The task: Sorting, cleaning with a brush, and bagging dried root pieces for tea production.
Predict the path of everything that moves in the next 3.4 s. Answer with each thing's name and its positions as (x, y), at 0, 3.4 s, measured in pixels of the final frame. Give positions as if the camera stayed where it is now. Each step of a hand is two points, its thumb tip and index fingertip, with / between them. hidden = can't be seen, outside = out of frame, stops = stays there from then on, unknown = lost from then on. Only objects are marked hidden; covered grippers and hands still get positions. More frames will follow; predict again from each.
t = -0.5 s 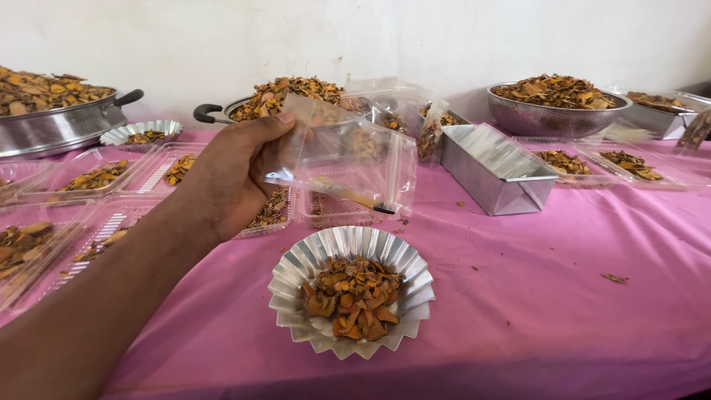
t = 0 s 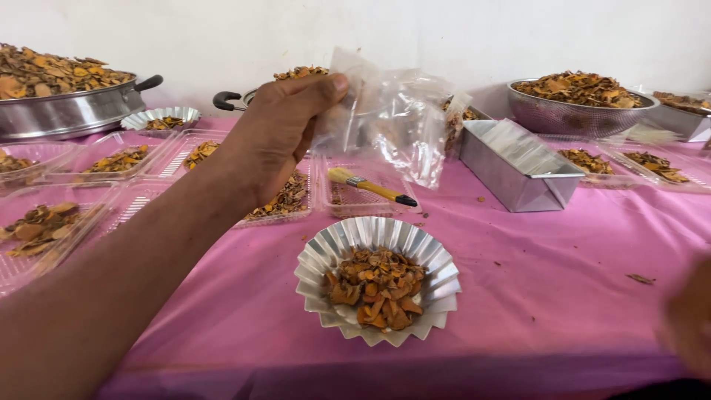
clear plastic zip bag: (383, 122) (387, 168)
left hand: (341, 81)/(354, 97) (344, 125)/(348, 160)
right hand: (681, 294)/(664, 315) outside

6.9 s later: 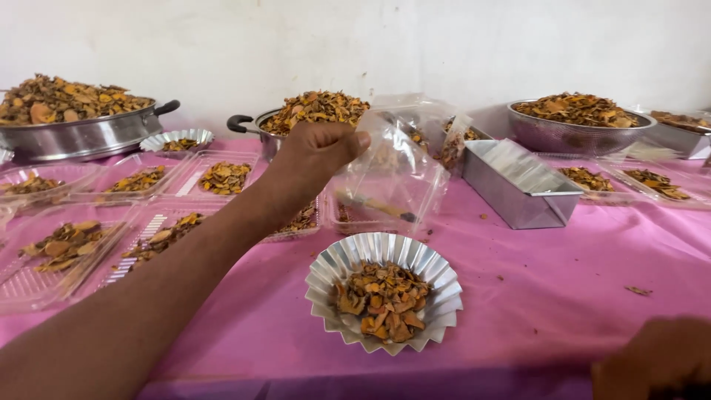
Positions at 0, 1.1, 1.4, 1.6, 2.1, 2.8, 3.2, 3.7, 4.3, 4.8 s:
clear plastic zip bag: (389, 169) (395, 164) (392, 157) (389, 146) (381, 146) (362, 134) (322, 128) (363, 140) (384, 157) (372, 186)
left hand: (363, 135)/(338, 161) (377, 148)/(377, 165) (372, 147)/(385, 155) (380, 143)/(355, 168) (362, 139)/(370, 148) (352, 146)/(345, 167) (371, 160)/(353, 171) (308, 113)/(313, 117) (341, 154)/(343, 172) (371, 147)/(361, 176)
right hand: outside (377, 180)/(364, 127) (381, 175)/(371, 121) (383, 163)/(370, 115) (382, 162)/(386, 138) (385, 159)/(383, 164) (377, 151)/(371, 138) (418, 144)/(429, 126) (430, 145)/(434, 132) (364, 179)/(373, 177)

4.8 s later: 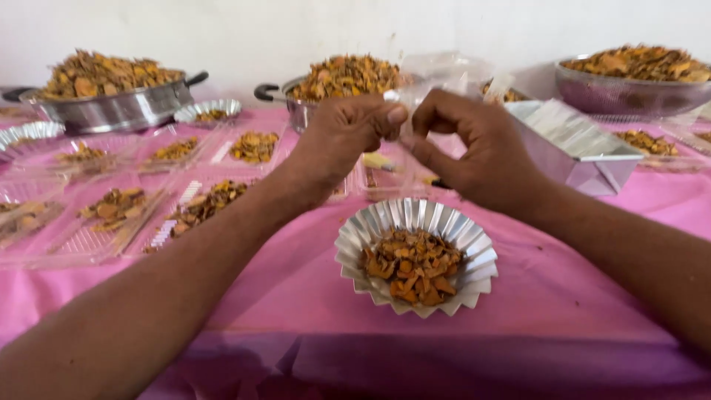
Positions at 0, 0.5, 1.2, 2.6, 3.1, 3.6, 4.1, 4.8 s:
clear plastic zip bag: (409, 150) (404, 136) (438, 94) (422, 110) (426, 98) (412, 114) (414, 105) (416, 109)
left hand: (409, 106)/(398, 139) (428, 126)/(404, 148) (417, 123)/(406, 140) (353, 104)/(366, 108) (357, 101)/(364, 103) (354, 89)/(361, 95) (351, 89)/(365, 96) (363, 102)/(362, 105)
right hand: (400, 142)/(410, 140) (407, 140)/(409, 144) (418, 131)/(434, 144) (451, 99)/(434, 77) (463, 98)/(456, 82) (448, 119)/(427, 114) (456, 111)/(435, 99) (454, 110)/(438, 100)

